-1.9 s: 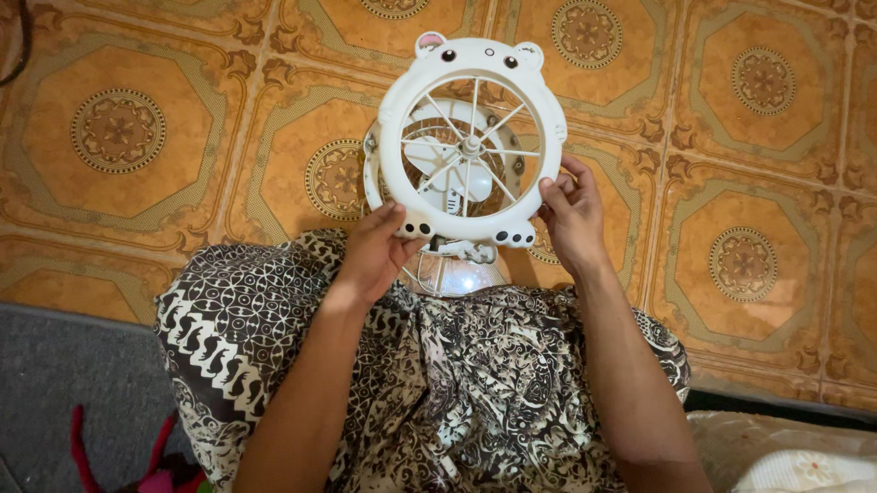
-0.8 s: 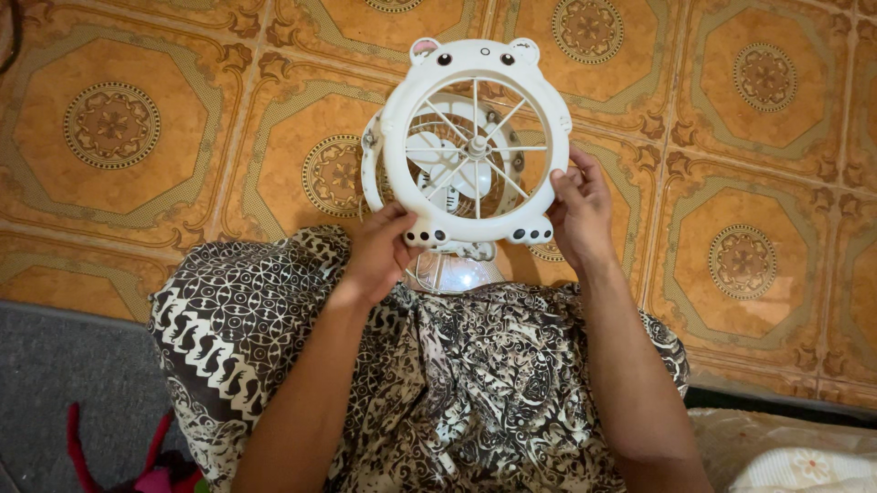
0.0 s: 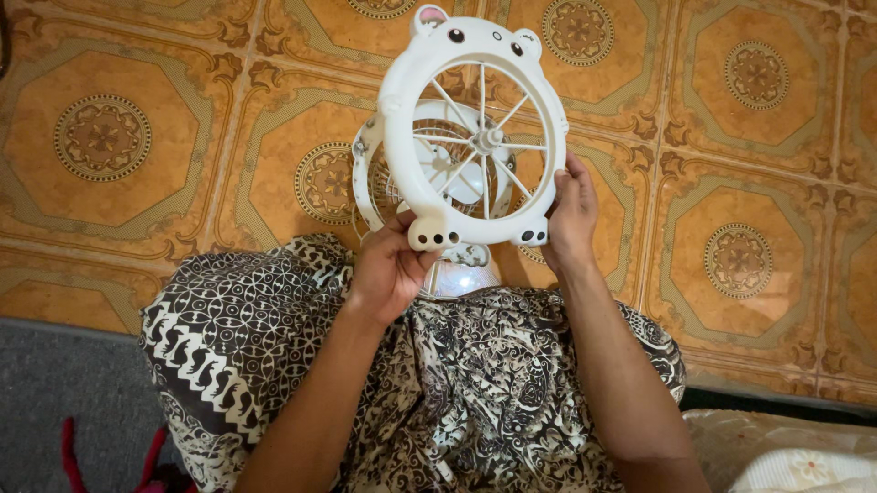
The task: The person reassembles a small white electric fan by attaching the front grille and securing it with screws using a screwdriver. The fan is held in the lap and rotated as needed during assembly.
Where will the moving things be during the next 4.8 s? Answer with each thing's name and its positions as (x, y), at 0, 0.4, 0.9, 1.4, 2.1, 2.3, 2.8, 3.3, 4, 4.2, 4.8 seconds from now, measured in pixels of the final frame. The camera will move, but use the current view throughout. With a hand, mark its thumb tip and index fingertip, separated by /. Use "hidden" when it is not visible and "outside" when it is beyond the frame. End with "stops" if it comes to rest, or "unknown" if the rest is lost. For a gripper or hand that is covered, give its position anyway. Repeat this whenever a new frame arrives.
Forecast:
left hand: (413, 238)/(431, 209) (422, 236)/(428, 218) (422, 243)/(433, 230) (429, 253)/(438, 229) (423, 247)/(439, 247) (419, 238)/(439, 241) (422, 237)/(433, 219) (420, 229)/(427, 221) (415, 225)/(422, 232) stops
right hand: (562, 172)/(557, 152) (566, 174)/(559, 150) (565, 172)/(557, 148) (563, 173)/(555, 147) (568, 170)/(564, 146) (571, 168)/(566, 144) (573, 169)/(570, 143) (574, 167)/(574, 144) stops

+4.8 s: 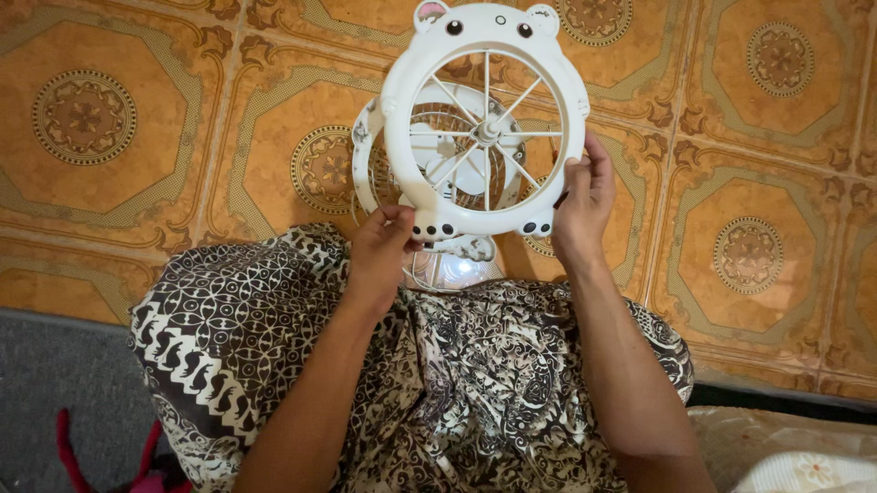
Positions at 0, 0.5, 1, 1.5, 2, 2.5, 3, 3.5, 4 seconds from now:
white bear-shaped front grille: (485, 129) (482, 131) (482, 131) (491, 124) (501, 116) stops
left hand: (409, 212)/(417, 215) (413, 216)/(422, 216) (413, 217)/(413, 218) (409, 214)/(424, 219) (424, 219)/(436, 224) (423, 221)/(427, 230) (425, 219)/(431, 219) (438, 231)/(437, 212) (440, 228)/(439, 215)

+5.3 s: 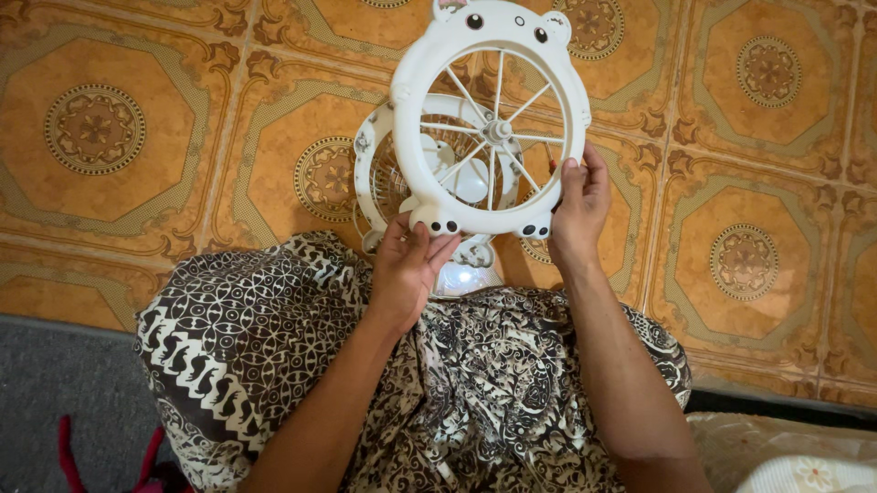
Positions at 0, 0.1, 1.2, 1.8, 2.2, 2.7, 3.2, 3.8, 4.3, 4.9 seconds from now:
white bear-shaped front grille: (493, 126) (495, 126) (498, 128) (499, 128) (499, 126) (494, 124) (451, 151) (443, 156) stops
left hand: (421, 225)/(429, 220) (422, 226)/(430, 219) (416, 228)/(431, 229) (417, 226)/(431, 232) (412, 226)/(425, 227) (408, 223)/(422, 229) (375, 225)/(392, 225) (365, 222)/(378, 214) (365, 218)/(366, 211) (369, 210)/(370, 205)
right hand: (574, 161)/(578, 144) (574, 162)/(578, 144) (577, 163)/(581, 146) (579, 164)/(581, 147) (574, 164)/(580, 145) (565, 169)/(571, 151) (519, 180)/(532, 163) (503, 183)/(517, 171) stops

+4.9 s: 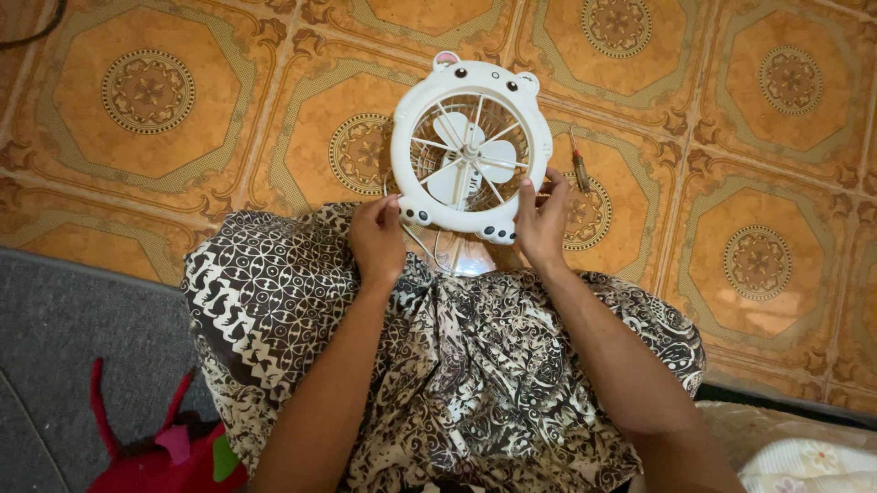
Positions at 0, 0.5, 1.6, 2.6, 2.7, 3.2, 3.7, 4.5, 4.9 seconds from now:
white bear-shaped front grille: (470, 151) (466, 161) (466, 166) stops
left hand: (393, 201)/(394, 196) (406, 167)/(387, 155) (410, 154)/(391, 125) (410, 153)/(389, 131) (409, 151)/(390, 131) (405, 151)/(390, 135) (404, 153)/(386, 132) (411, 155)/(383, 150) (400, 131)/(378, 142)
right hand: (525, 180)/(543, 172) (519, 184)/(552, 167) (521, 192)/(548, 168) (524, 185)/(548, 165) (526, 185)/(549, 166) (524, 184)/(548, 165) (522, 186)/(545, 166) (500, 199)/(529, 184) (529, 174)/(544, 173)

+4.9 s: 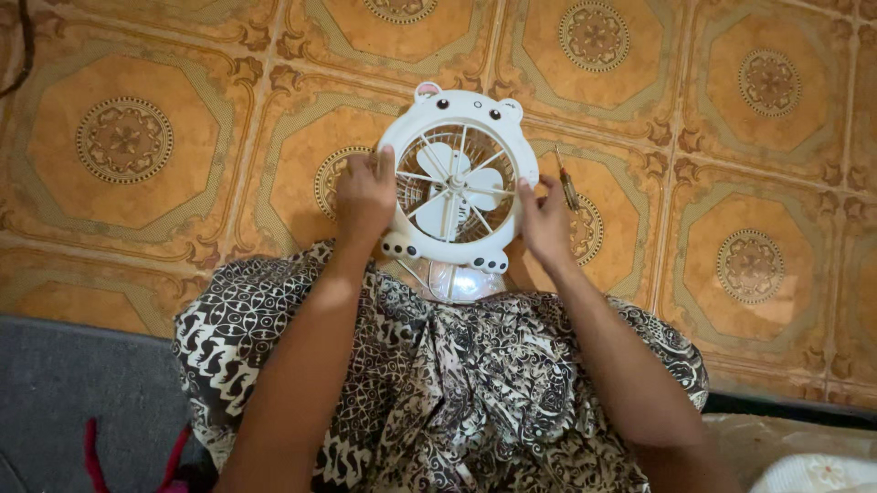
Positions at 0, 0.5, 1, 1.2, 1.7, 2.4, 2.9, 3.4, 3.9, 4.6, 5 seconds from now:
white bear-shaped front grille: (456, 181) (457, 221) (453, 216) (455, 200) (449, 183) (415, 142) (411, 124) (436, 117) (465, 129) (503, 171) (493, 170)
white fan body with blades and rear cage: (455, 186) (457, 225) (451, 222) (451, 207) (447, 190) (413, 152) (400, 133) (395, 113) (426, 117) (459, 133) (463, 133)
small screwdriver: (565, 181) (565, 181) (565, 181) (565, 181) (565, 181) (581, 193) (593, 196) (581, 197) (589, 197) (558, 185) (550, 186)
left hand: (390, 147)/(370, 159) (432, 137)/(413, 142) (399, 131)/(385, 142) (396, 160)/(382, 173) (407, 196)/(392, 199) (376, 169)/(351, 170) (387, 162)/(354, 157) (409, 166)/(381, 143) (436, 174)/(413, 151) (456, 203)/(460, 199) (445, 216)/(446, 194)
right hand: (522, 180)/(538, 177) (512, 162)/(528, 181) (518, 165)/(528, 161) (513, 193)/(537, 181) (499, 209)/(514, 194) (552, 213)/(573, 192) (563, 214)/(582, 190) (573, 209)/(576, 199) (571, 208)/(573, 202) (528, 188)/(523, 179) (512, 184)/(512, 185)

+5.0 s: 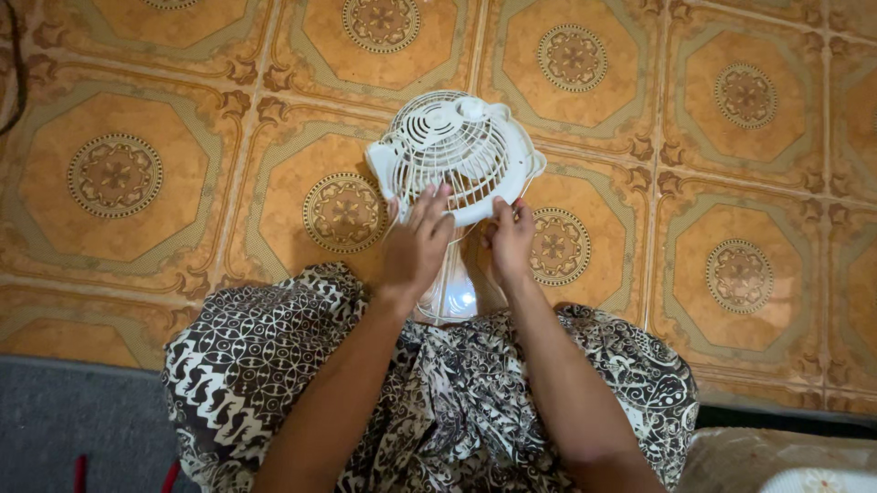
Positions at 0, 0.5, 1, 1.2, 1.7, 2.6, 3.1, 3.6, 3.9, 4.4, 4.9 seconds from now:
white bear-shaped front grille: (480, 185) (464, 175) (456, 170) (455, 170) (451, 167) (432, 153) stops
white fan body with blades and rear cage: (449, 151) (457, 156) (451, 154) (454, 154) (458, 155) (466, 154) stops
small screwdriver: (521, 203) (527, 195) (529, 186) (488, 201) (450, 230) (441, 237) stops
left hand: (435, 231)/(435, 210) (416, 218)/(426, 227) (420, 217)/(426, 215) (424, 217)/(431, 214) (426, 220)/(428, 209) (431, 223)/(421, 196) (431, 225)/(421, 199) (432, 227)/(422, 200) (432, 228)/(423, 202) stops
right hand: (499, 199)/(500, 200) (515, 196)/(511, 199) (537, 188)/(537, 175) (512, 205)/(509, 192) (468, 233)/(466, 219) (455, 240)/(456, 230) (455, 240)/(471, 242) (453, 239)/(467, 241) (455, 238)/(463, 233) (460, 236)/(470, 239) (469, 235)/(471, 244)

